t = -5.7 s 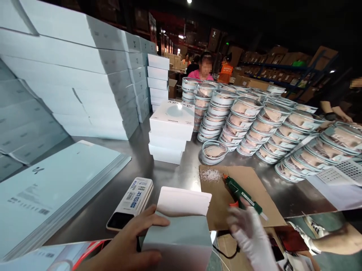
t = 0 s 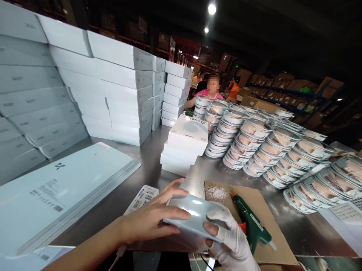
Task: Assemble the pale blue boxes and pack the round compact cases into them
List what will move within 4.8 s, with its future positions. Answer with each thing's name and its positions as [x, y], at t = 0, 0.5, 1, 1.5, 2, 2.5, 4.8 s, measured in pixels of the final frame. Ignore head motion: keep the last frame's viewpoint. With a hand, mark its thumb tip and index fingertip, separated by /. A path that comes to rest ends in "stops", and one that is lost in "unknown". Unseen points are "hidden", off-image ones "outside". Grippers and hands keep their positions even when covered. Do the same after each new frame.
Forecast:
pale blue box: [189, 222] [251, 196] [197, 120] stops
pale blue box: [65, 188] [65, 188] [95, 199] [133, 212] [171, 223] [202, 211] [177, 254]
left hand: [177, 229]/[188, 221] [152, 195]/[155, 171] unknown
right hand: [212, 239]/[208, 224] [229, 213]/[235, 194] [198, 143]/[209, 119] [168, 228]/[176, 209] [220, 209]/[224, 198] [231, 210]/[234, 187] unknown

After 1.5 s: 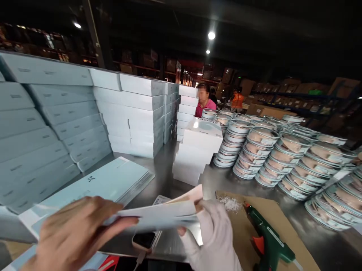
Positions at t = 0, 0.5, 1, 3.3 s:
pale blue box: [153, 216] [185, 227] [213, 217] [192, 269]
left hand: [124, 208]/[124, 202] [183, 222]/[190, 194] [189, 198]/[199, 183] outside/[177, 245]
right hand: [183, 231]/[189, 213] [228, 212]/[230, 201] [240, 216]/[242, 195] unknown

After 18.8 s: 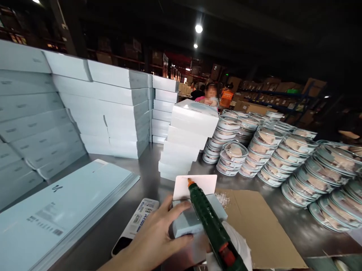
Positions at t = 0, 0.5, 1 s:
pale blue box: [195, 215] [189, 220] [190, 221]
left hand: [182, 233]/[191, 205] [173, 231]/[179, 204] [172, 243]/[182, 213]

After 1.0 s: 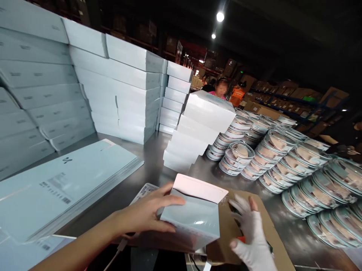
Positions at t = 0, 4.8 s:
pale blue box: [192, 215] [170, 66]
left hand: [173, 232]/[185, 205] [101, 171]/[107, 168]
right hand: [234, 237]/[246, 204] [178, 124]/[178, 125]

